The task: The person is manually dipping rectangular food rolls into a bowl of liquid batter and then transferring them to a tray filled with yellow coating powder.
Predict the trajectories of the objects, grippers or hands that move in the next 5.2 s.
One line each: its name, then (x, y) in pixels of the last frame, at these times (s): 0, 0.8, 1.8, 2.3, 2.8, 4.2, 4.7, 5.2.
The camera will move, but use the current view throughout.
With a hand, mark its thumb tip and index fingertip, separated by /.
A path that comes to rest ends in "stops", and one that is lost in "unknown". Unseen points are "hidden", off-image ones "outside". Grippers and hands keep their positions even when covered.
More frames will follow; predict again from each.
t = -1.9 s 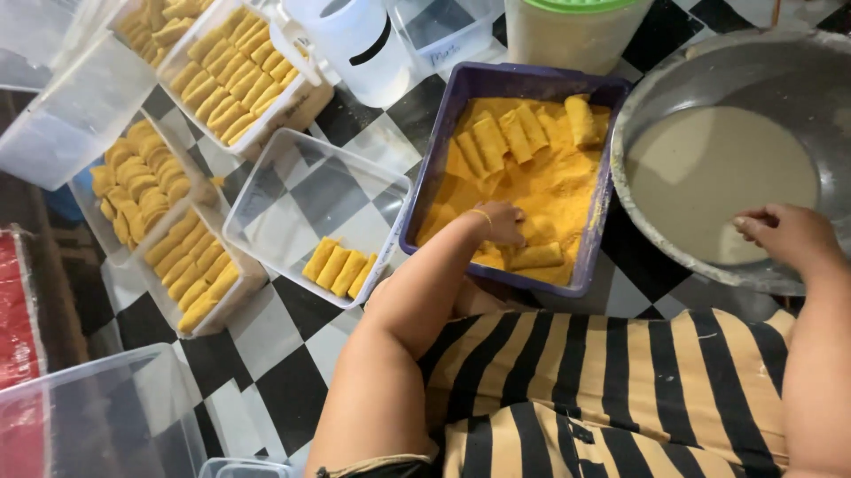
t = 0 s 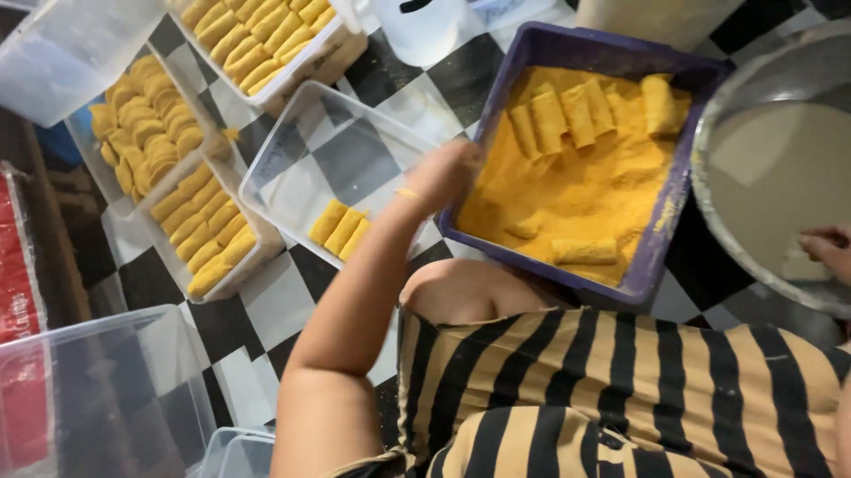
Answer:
yellow coated roll: (475, 157) (336, 234) stops
yellow coated roll: (524, 227) (525, 203) (413, 159) (331, 221) (324, 226) stops
yellow coated roll: (585, 251) (585, 251) (585, 251) (585, 251) (585, 251) (320, 203) (316, 211) (313, 214)
yellow coated roll: (524, 131) (524, 131) (524, 131) (524, 131) (524, 131) (524, 131) (524, 131) (551, 139)
left hand: (469, 161)/(478, 173) (518, 211)/(522, 181) (423, 161)/(415, 136) (338, 222)/(331, 216) (571, 236)/(566, 243) (325, 215)/(316, 194) (318, 218)/(311, 209) (528, 127)/(545, 106)
right hand: (797, 235)/(798, 229) (784, 243)/(781, 241) unknown

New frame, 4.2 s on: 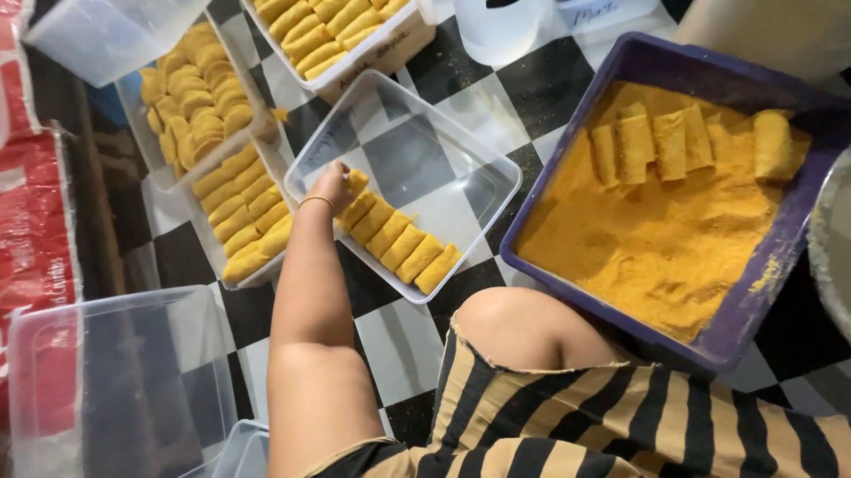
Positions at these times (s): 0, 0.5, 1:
left hand: (356, 195)/(349, 172) (348, 197)/(341, 186) (585, 128)/(607, 107)

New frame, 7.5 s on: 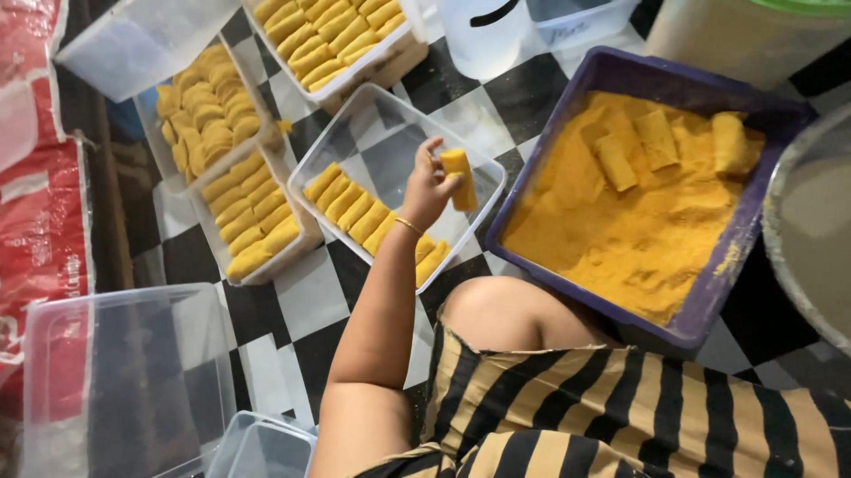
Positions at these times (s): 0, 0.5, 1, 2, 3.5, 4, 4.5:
yellow coated roll: (459, 179) (466, 230) (464, 231) (458, 234) hidden hidden hidden
yellow coated roll: (614, 162) (614, 162) (614, 162) (611, 160) (490, 202) (490, 215) (492, 220)
left hand: (461, 177)/(440, 139) (469, 235)/(470, 216) (574, 158)/(576, 146) (595, 175)/(619, 109) (495, 216)/(488, 191) (494, 235)/(485, 202) (489, 228)/(494, 211)

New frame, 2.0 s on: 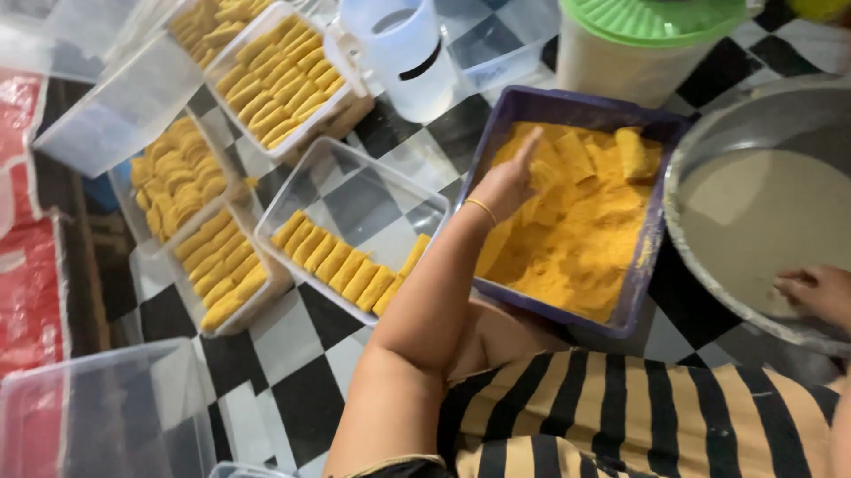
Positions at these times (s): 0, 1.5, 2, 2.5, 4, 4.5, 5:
yellow coated roll: (539, 173) (446, 224) (446, 235) (449, 239) hidden hidden hidden
rectangular food roll: hidden hidden hidden hidden outside outside (763, 241)
left hand: (528, 187)/(536, 128) (452, 236)/(443, 214) (452, 253)/(441, 224) (446, 247)/(450, 231) unknown

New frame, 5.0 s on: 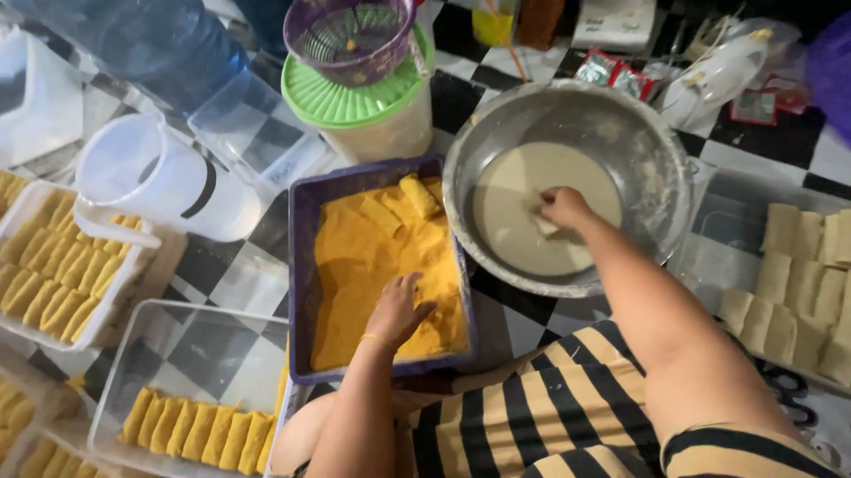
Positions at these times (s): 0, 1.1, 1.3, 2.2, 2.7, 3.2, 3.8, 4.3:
rectangular food roll: (545, 219) (437, 316) (429, 301) (431, 319) (427, 320) (360, 256) (353, 264) (353, 264)
rectangular food roll: hidden hidden hidden hidden (548, 216) (536, 200) (474, 240) (437, 306)
left hand: (434, 307)/(420, 278) (418, 286)/(425, 286) (423, 315)/(418, 296) (443, 319)/(426, 305) (443, 324)/(435, 322) (391, 264)/(366, 260) (436, 324)/(410, 307) (436, 314)/(433, 312)
right hand: (541, 208)/(540, 198) (442, 288)/(435, 287) (548, 203)/(546, 196) unknown

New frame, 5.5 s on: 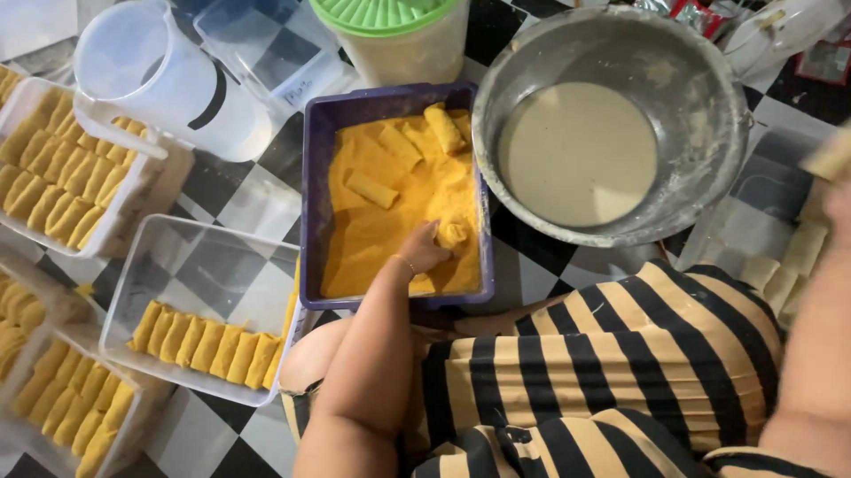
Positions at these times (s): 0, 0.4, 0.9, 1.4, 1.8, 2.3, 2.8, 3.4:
rectangular food roll: (451, 235) (436, 257) (391, 178) stops
rectangular food roll: hidden (613, 160) (617, 136) (455, 239) (406, 222) (397, 253) (435, 245) (431, 207)
rectangular food roll: hidden hidden hidden hidden hidden outside (751, 229) (581, 151)
left hand: (454, 261)/(443, 231) (457, 246)/(449, 254) (429, 232)/(392, 225) (438, 227)/(432, 236) (422, 236)/(408, 233) (380, 240)/(379, 222) (441, 250)/(425, 241) (442, 209)/(433, 201)

